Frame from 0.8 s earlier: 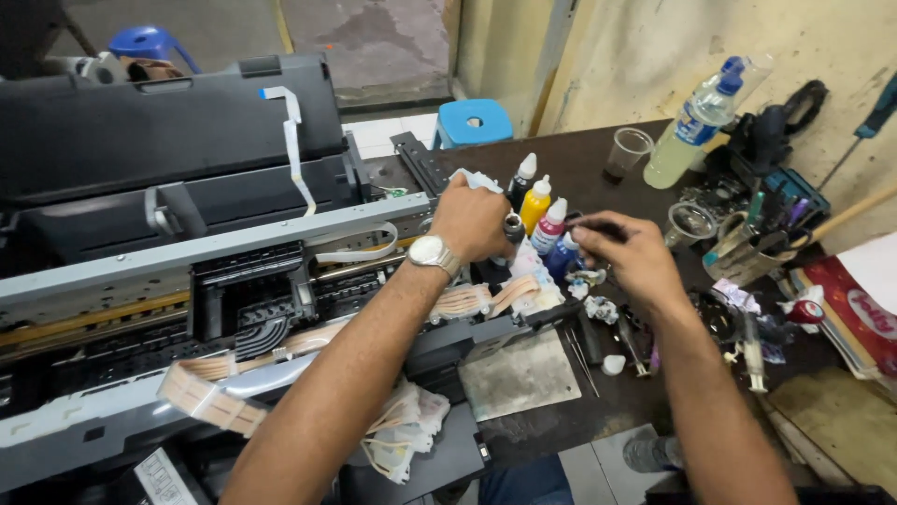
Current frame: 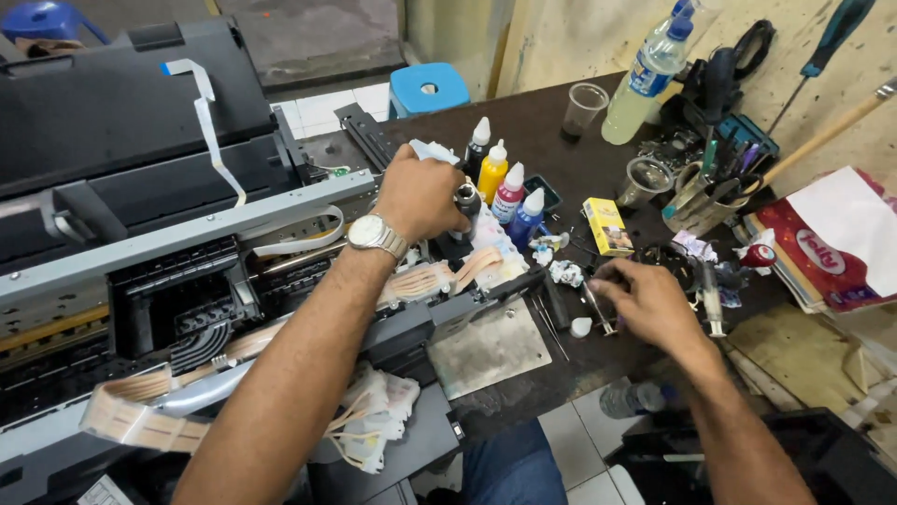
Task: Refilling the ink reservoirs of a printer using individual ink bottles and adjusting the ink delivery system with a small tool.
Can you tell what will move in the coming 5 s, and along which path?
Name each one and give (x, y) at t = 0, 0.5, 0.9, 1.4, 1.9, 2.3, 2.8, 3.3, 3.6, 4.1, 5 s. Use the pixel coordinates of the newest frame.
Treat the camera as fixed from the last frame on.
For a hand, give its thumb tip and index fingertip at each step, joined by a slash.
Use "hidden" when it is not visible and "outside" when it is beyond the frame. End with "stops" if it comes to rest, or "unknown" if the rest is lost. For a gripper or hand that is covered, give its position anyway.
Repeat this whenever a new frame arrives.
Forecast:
white nozzle cap: (580, 327) (580, 327) (580, 327) (580, 327) (597, 291) (474, 188) stops
right hand: (593, 296)/(594, 285) (563, 282)/(562, 272) (563, 288)/(564, 263) (592, 356)/(585, 313) (602, 316)/(594, 277) (475, 203)/(467, 173) (472, 207)/(462, 179) (471, 205)/(481, 184) (482, 212)/(483, 171) (465, 208)/(490, 186) (462, 212)/(486, 186)

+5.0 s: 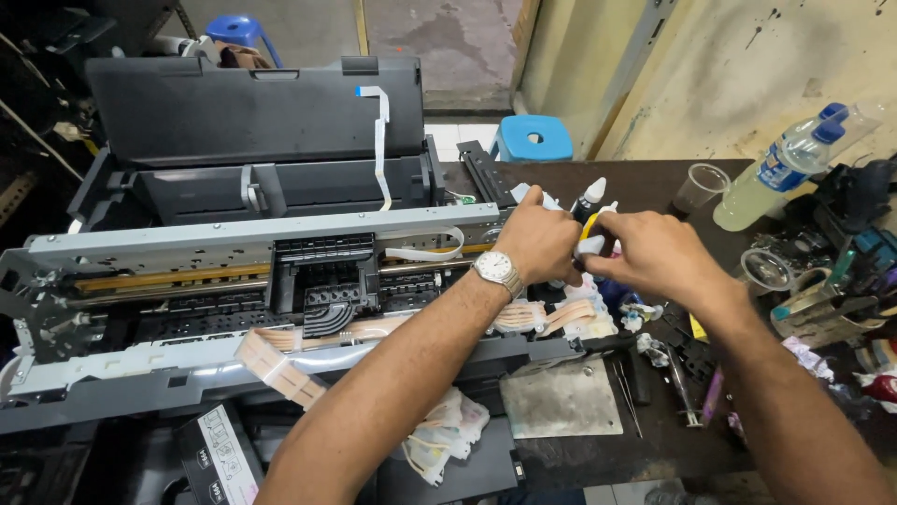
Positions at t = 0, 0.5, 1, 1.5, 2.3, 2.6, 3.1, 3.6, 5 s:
black ink bottle: (577, 262) (577, 262) (596, 245) (588, 240) (596, 237) (655, 236) (637, 378) (635, 368) (661, 378)
white nozzle cap: (590, 245) (590, 246) (621, 225) (613, 217) (620, 206) (703, 194) (662, 348) (666, 349) (671, 357)
left hand: (578, 279)/(565, 249) (580, 279)/(570, 244) (604, 274)/(565, 247) (595, 267)/(566, 238) (603, 271)/(563, 242) (631, 269)/(591, 219) (572, 227)/(589, 201) (579, 224)/(584, 213) (648, 377)/(654, 314)
right hand: (578, 261)/(603, 242) (575, 259)/(595, 244) (613, 239)/(614, 214) (600, 230)/(617, 217) (599, 222)/(620, 221) (673, 206)/(696, 203) (646, 362)/(667, 350) (647, 361)/(662, 349) (639, 402)/(640, 391)

